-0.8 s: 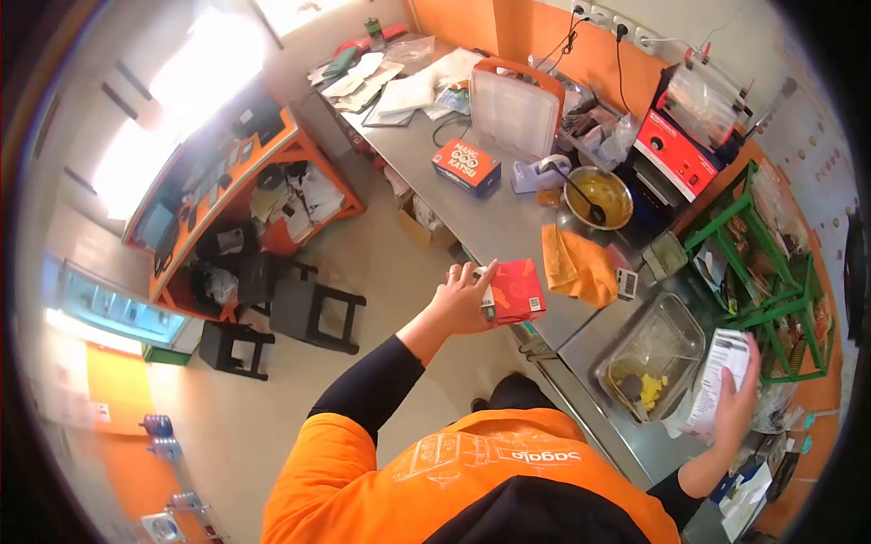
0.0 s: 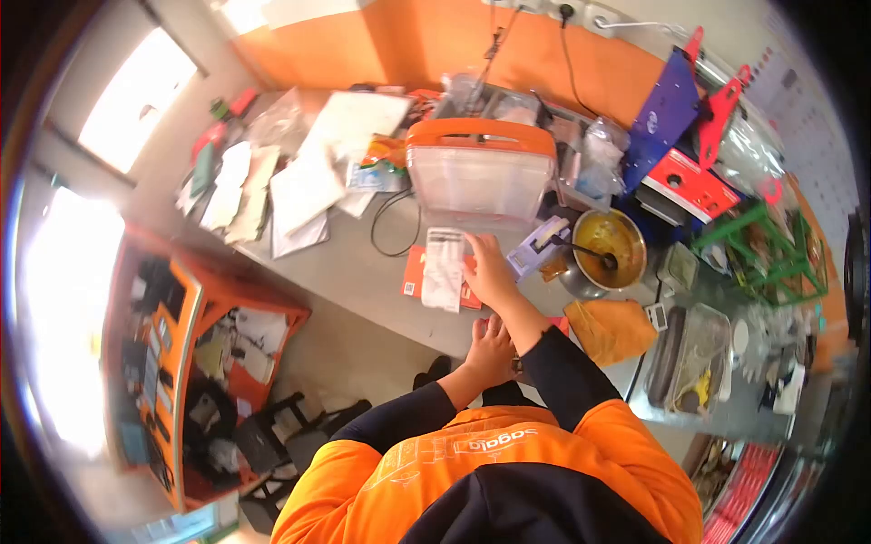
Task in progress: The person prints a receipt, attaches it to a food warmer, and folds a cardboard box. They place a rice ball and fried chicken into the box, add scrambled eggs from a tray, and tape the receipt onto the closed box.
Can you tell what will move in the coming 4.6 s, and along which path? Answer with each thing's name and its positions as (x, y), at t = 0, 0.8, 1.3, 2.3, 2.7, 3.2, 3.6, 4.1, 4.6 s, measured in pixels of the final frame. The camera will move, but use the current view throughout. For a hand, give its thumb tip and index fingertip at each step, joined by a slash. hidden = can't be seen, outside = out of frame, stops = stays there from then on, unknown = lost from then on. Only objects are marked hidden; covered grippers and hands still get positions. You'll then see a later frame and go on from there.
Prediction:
red cardboard food box: (542, 335) (538, 344) (535, 345) (536, 345) (522, 344) stops
white printed receipt: (442, 269) (441, 274) (441, 274) (441, 274) (441, 271) (384, 282) (461, 348) (530, 352) (524, 349)
piece of clear tape: hidden (508, 274) (543, 371) (542, 375) hidden hidden hidden hidden hidden
piece of clear tape: hidden hidden hidden hidden hidden hidden (507, 271) (543, 314) (520, 316)
left hand: (513, 369)/(520, 325) (515, 366)/(521, 333) (510, 370)/(512, 337) (509, 371)/(511, 336) (440, 272)/(410, 252) (380, 285)/(371, 279) (452, 345)/(446, 309) (529, 363)/(527, 331) (526, 366)/(515, 334)
right hand: (468, 259)/(475, 235) (507, 266)/(505, 270) (536, 370)/(553, 364) (532, 372)/(547, 375) (546, 293)/(558, 288) (520, 260)/(518, 261) (514, 268)/(511, 271) (552, 309)/(550, 306) (526, 317)/(512, 303)

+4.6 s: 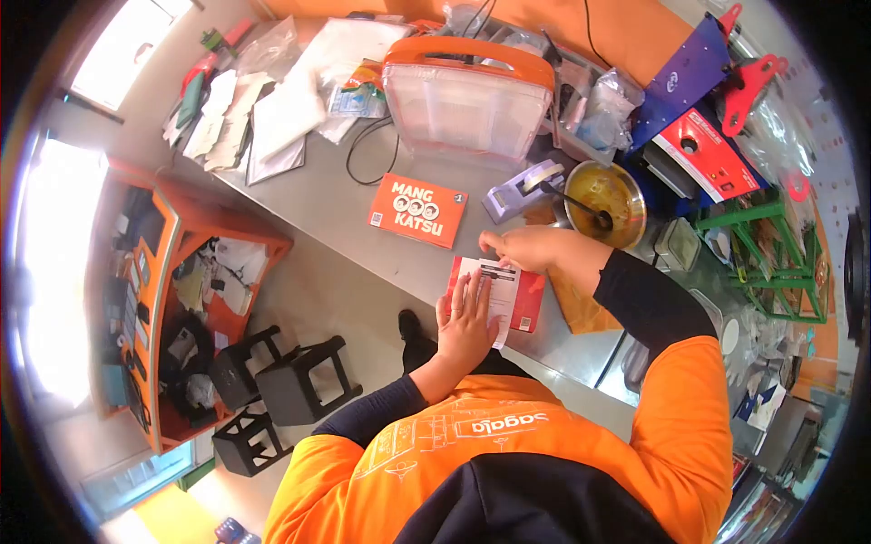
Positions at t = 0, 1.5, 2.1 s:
left hand: (495, 320)/(486, 281) (493, 328)/(478, 285) (334, 408)/(326, 392)
right hand: (502, 265)/(488, 247) (529, 254)/(529, 236) (559, 365)/(564, 352)

